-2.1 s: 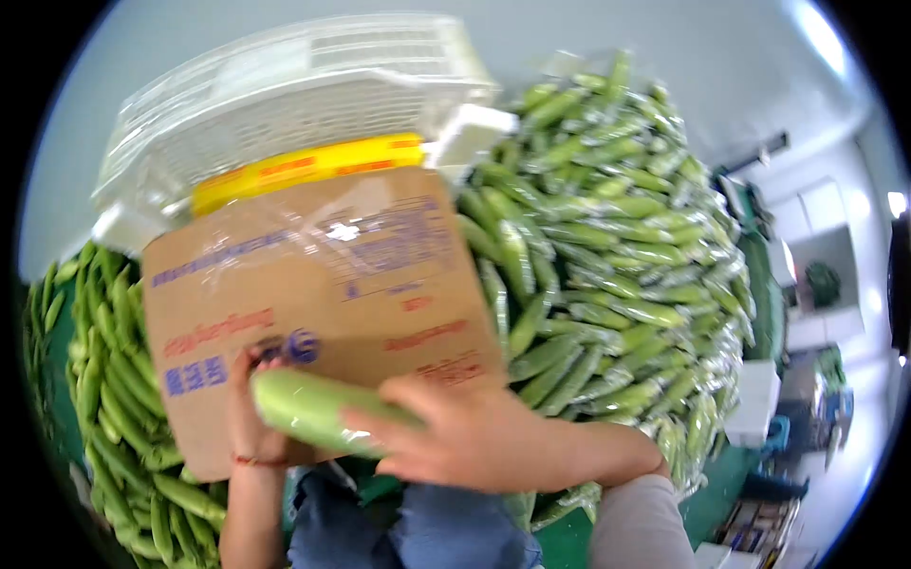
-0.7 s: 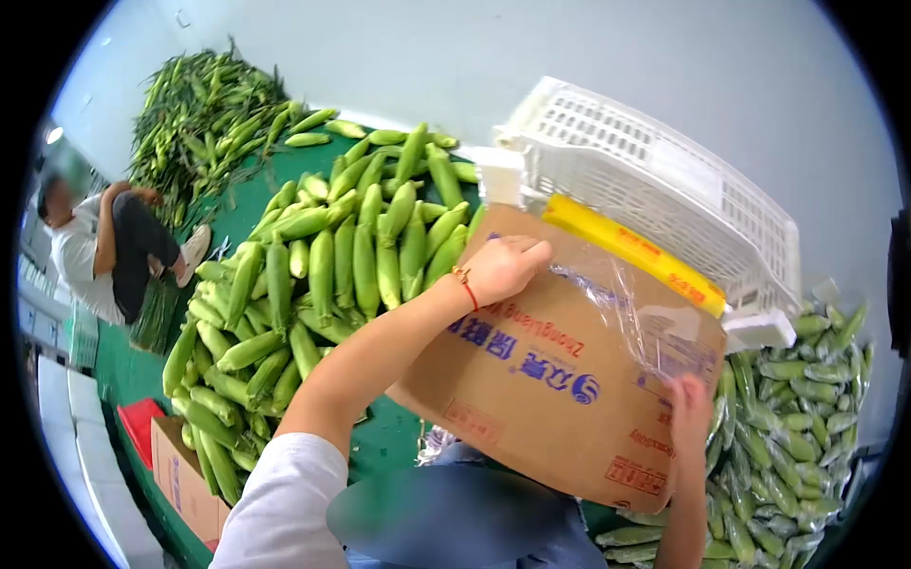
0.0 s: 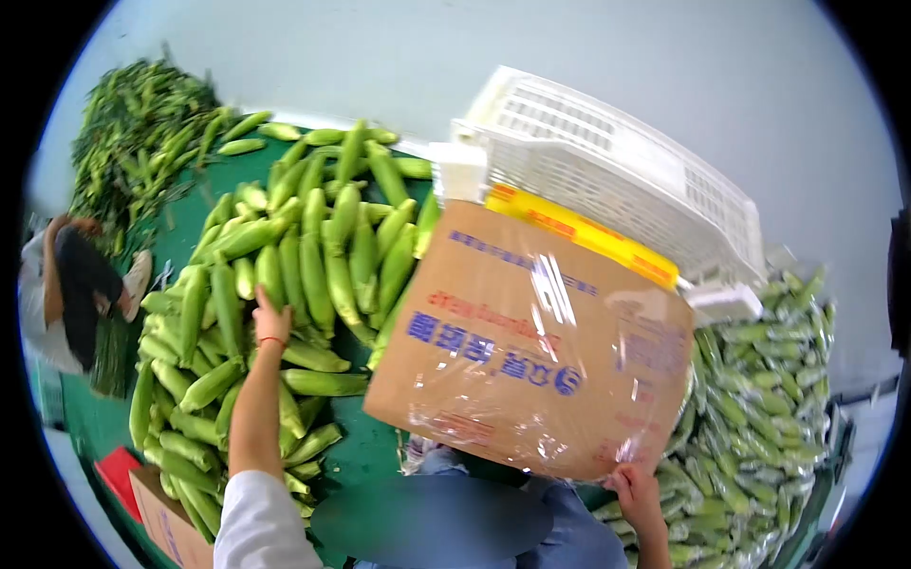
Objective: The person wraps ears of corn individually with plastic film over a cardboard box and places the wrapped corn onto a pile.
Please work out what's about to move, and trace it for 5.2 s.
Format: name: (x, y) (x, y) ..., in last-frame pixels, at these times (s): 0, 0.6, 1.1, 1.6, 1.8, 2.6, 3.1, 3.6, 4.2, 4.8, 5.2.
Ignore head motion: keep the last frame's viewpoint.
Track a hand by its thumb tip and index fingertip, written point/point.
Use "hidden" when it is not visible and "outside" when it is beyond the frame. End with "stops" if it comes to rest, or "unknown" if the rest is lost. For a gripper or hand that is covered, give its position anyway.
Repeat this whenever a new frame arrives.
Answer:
ear of green corn: (269, 276) (638, 433) (567, 388) (589, 406) (586, 337) (698, 406) (741, 492) (799, 469) hidden hidden hidden
left hand: (290, 306)/(257, 288) (524, 431)/(567, 409) (492, 325)/(492, 317) (563, 404)/(569, 346) (566, 297)/(583, 252) (631, 323)/(635, 289) (540, 426)/(547, 443) (619, 465)/(654, 437) (532, 248)/(533, 244) (314, 338)/(294, 322) (290, 314)/(292, 305)
right hand: (617, 477)/(616, 478) (643, 472)/(640, 469) (596, 383)/(609, 369) (571, 433)/(589, 400) (572, 376)/(586, 330) (641, 418)/(567, 426) (751, 490)/(736, 466) (775, 477)/(775, 470) (651, 343)/(653, 335) (622, 470)/(621, 470) (622, 467)/(620, 468)

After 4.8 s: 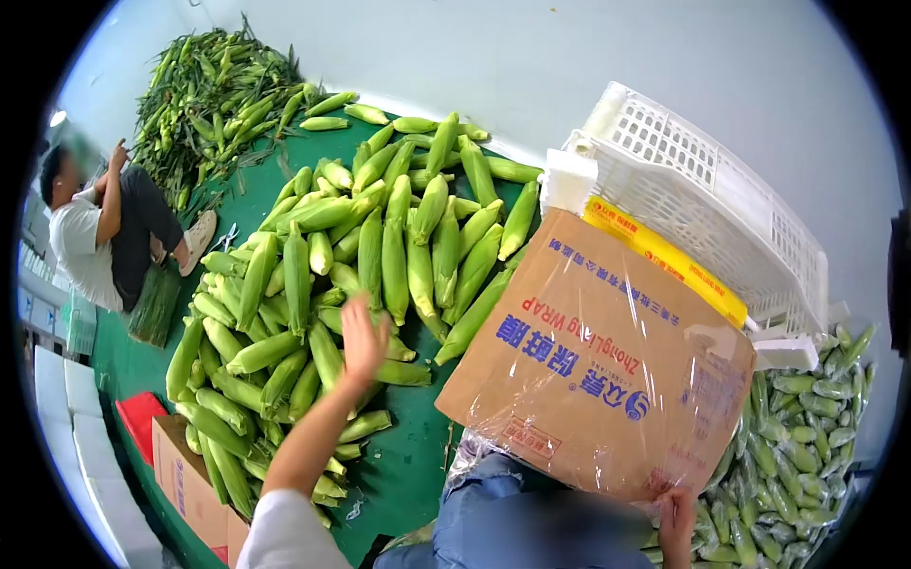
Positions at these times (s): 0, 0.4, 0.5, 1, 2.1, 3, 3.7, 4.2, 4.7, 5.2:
ear of green corn: (370, 259) (372, 264) (462, 304) (640, 416) (625, 438) (696, 471) (803, 520) hidden hidden hidden
left hand: (387, 323)/(369, 305) (369, 297)/(372, 287) (435, 361)/(442, 329) (586, 457)/(608, 408) (650, 341)/(678, 293) (623, 396)/(627, 425) (663, 495)/(703, 470) (607, 307)/(620, 274) (647, 314)/(653, 299) (430, 422)/(432, 410)
right hand: (664, 500)/(663, 501) (667, 498)/(665, 498) (666, 501)/(666, 500) (664, 431)/(688, 414) (637, 470)/(655, 431) (734, 494)/(749, 476) (789, 518)/(788, 512) (709, 404)/(718, 392) (739, 400)/(735, 399) (669, 501)/(669, 497)

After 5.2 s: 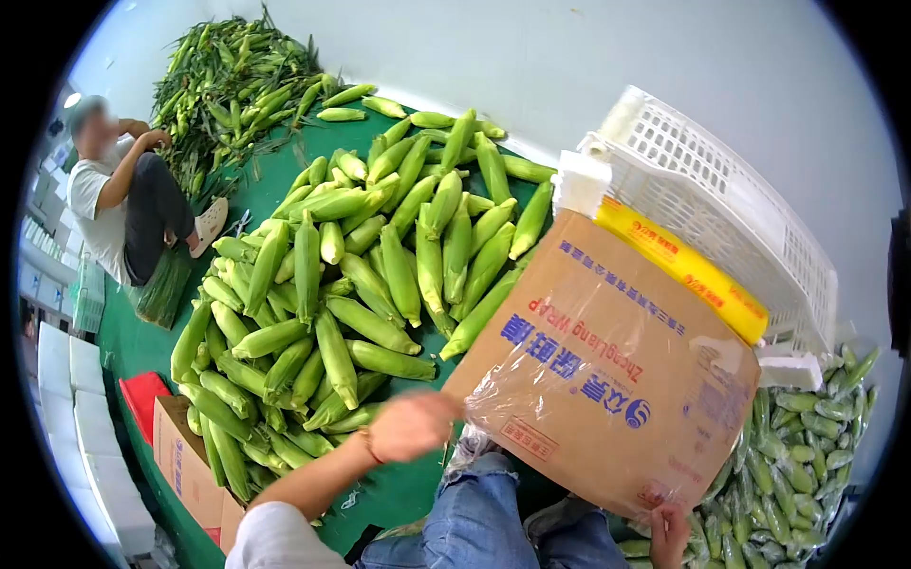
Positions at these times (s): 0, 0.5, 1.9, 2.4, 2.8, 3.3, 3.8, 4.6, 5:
ear of green corn: (336, 358) (453, 383) (659, 369) (663, 488) (677, 440) (732, 514) hidden hidden hidden
left hand: (431, 416)/(433, 404) (444, 421)/(445, 382) (658, 333)/(680, 286) (690, 385)/(721, 346) (674, 366)/(678, 344) (659, 477)/(658, 459) (653, 491)/(696, 466) (550, 344)/(553, 339) (340, 302)/(318, 279)
right hand: (662, 511)/(663, 508) (652, 515)/(655, 511) (654, 408)/(687, 371) (655, 526)/(656, 496) (677, 481)/(645, 458) (808, 510)/(816, 479) unknown

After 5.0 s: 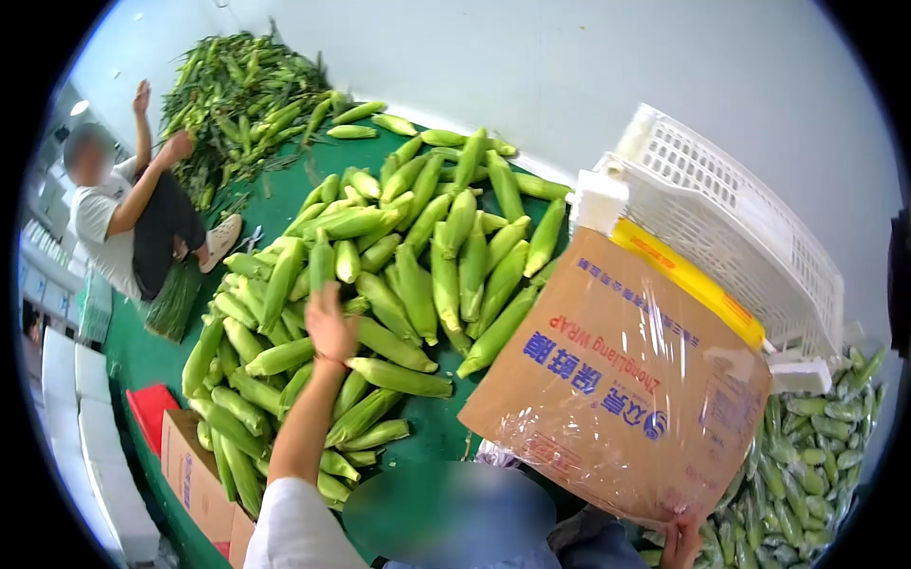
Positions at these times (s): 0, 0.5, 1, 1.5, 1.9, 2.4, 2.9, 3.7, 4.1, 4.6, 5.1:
ear of green corn: (322, 270) (622, 443) (659, 428) (663, 471) (677, 372) (726, 510) (712, 467) hidden hidden hidden hidden
left hand: (357, 321)/(335, 298) (523, 447)/(558, 426) (558, 451)/(577, 427) (626, 480)/(639, 437) (665, 333)/(690, 297) (703, 445)/(747, 425) (617, 385)/(626, 390) (688, 517)/(722, 490) (616, 372)/(631, 332) (548, 373)/(557, 374) (396, 329)/(371, 340)
right hand: (672, 526)/(673, 521) (661, 531)/(665, 530) (664, 445)/(693, 424) (658, 460)/(680, 448) (661, 400)/(683, 360) (720, 502)/(673, 493) (733, 498)/(734, 471) unknown

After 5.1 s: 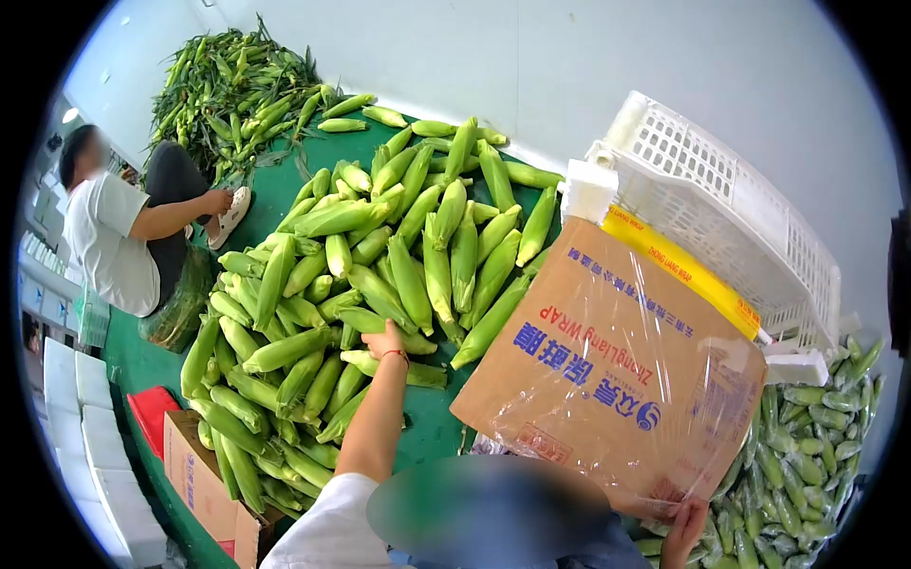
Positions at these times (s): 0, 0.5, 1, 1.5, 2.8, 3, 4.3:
ear of green corn: (384, 330) (624, 393) (651, 429) (648, 462) (699, 448) (723, 498) hidden
left hand: (389, 321)/(365, 333) (539, 418)/(572, 381) (565, 448)/(583, 436) (625, 476)/(639, 427) (638, 379)/(643, 381) (635, 451)/(637, 471) (643, 299)/(651, 290)
right hand: (684, 505)/(682, 503) (678, 509)/(674, 509) (673, 432)/(685, 422) (666, 437)/(672, 437) (701, 487)/(735, 450) (802, 489)/(810, 459) (753, 420)/(751, 417)

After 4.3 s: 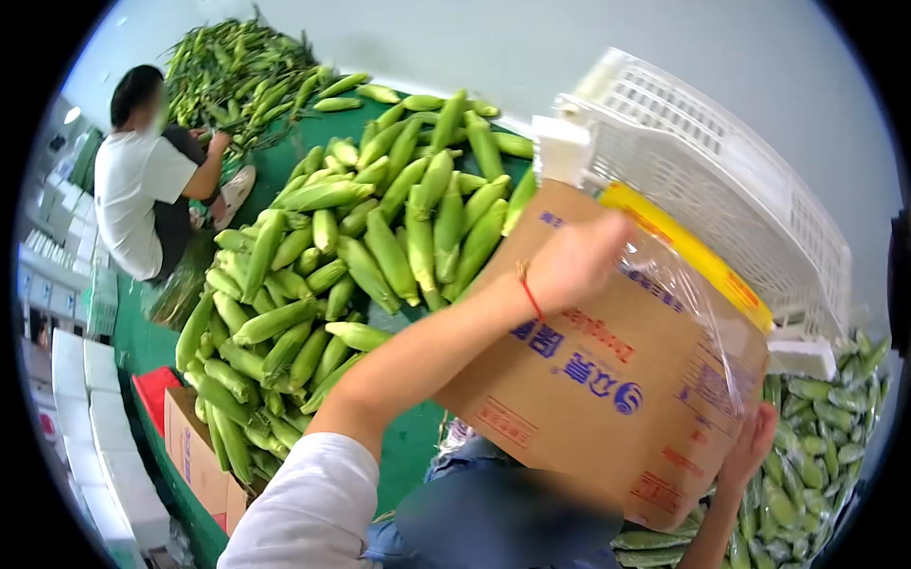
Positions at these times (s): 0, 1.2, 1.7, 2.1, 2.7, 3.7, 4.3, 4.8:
ear of green corn: hidden hidden hidden (343, 319) (623, 401) (635, 335) (674, 470) (656, 466)
yellow roll of plastic film: (689, 253) (674, 239) (673, 242) (672, 241) (680, 247) stops
left hand: (616, 262)/(624, 252) (421, 416)/(426, 406) (389, 324)/(383, 335) (351, 369)/(352, 339) (542, 418)/(565, 393) (646, 298)/(669, 259) (699, 407)/(723, 345) (580, 381)/(592, 401)
right hand: (749, 411)/(747, 407) (656, 497)/(655, 497) (650, 502)/(656, 500) (660, 494)/(662, 491) (668, 425)/(680, 411) (629, 367)/(657, 323) (687, 457)/(614, 468) (707, 501)/(730, 475)

